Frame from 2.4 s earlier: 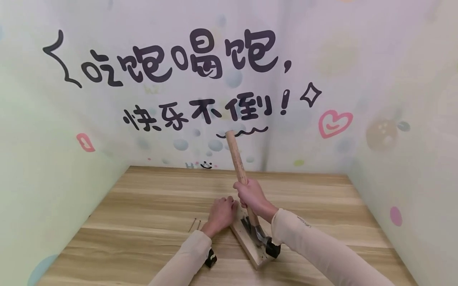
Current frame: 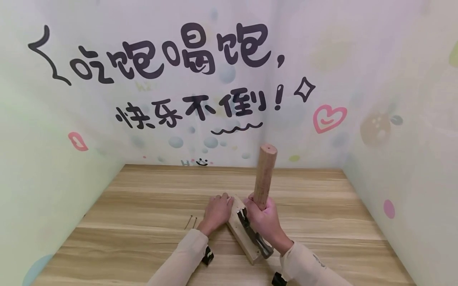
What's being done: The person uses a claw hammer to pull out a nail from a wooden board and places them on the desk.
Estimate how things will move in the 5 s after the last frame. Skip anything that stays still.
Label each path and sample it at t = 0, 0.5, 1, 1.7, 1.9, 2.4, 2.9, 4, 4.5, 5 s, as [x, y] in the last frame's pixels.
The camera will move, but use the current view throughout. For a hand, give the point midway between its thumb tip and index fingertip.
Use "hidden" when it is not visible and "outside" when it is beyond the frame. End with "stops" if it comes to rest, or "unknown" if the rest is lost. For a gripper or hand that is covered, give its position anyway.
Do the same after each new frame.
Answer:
claw hammer with wooden handle: [260, 200] [259, 200] [256, 197] [265, 192] [268, 192] [273, 191] [273, 193] [269, 196] [271, 198] [272, 200]
thin metal nail: [241, 214] [241, 214] [239, 216] [243, 214] [244, 214] [247, 216] [245, 218] [240, 223] [224, 217] [196, 213]
left hand: [230, 198] [230, 198] [230, 199] [224, 200] [228, 203] [246, 215] [248, 224] [242, 230] [226, 218] [199, 213]
right hand: [245, 203] [244, 204] [242, 200] [252, 195] [254, 194] [259, 196] [258, 197] [255, 201] [257, 203] [258, 205]

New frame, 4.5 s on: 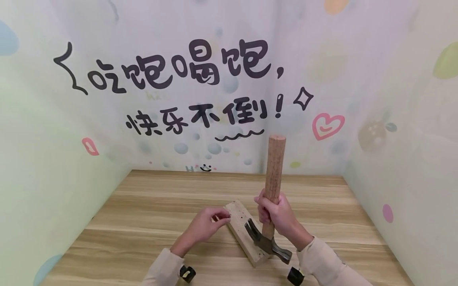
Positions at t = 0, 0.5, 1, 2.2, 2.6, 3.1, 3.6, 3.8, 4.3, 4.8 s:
claw hammer with wooden handle: [271, 199] [272, 201] [269, 203] [271, 203] [271, 203] [272, 204] [273, 207] [273, 207] [286, 203] [311, 201]
thin metal nail: [227, 218] [200, 215] [187, 220] stops
left hand: [229, 219] [203, 214] [188, 219] [188, 222] [187, 222] [204, 205] [231, 199] [235, 201] stops
right hand: [258, 203] [259, 205] [257, 208] [258, 208] [258, 209] [259, 210] [260, 211] [260, 211] [273, 204] [297, 202]

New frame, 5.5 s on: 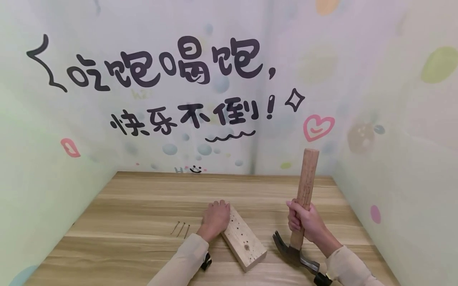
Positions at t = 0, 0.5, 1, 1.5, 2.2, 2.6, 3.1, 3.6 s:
claw hammer with wooden handle: [303, 207] [302, 207] [300, 206] [295, 213] [293, 217] [286, 216] [281, 217] [280, 217]
right hand: [290, 209] [291, 208] [289, 202] [286, 203] [284, 206] [280, 207] [274, 208] [273, 209]

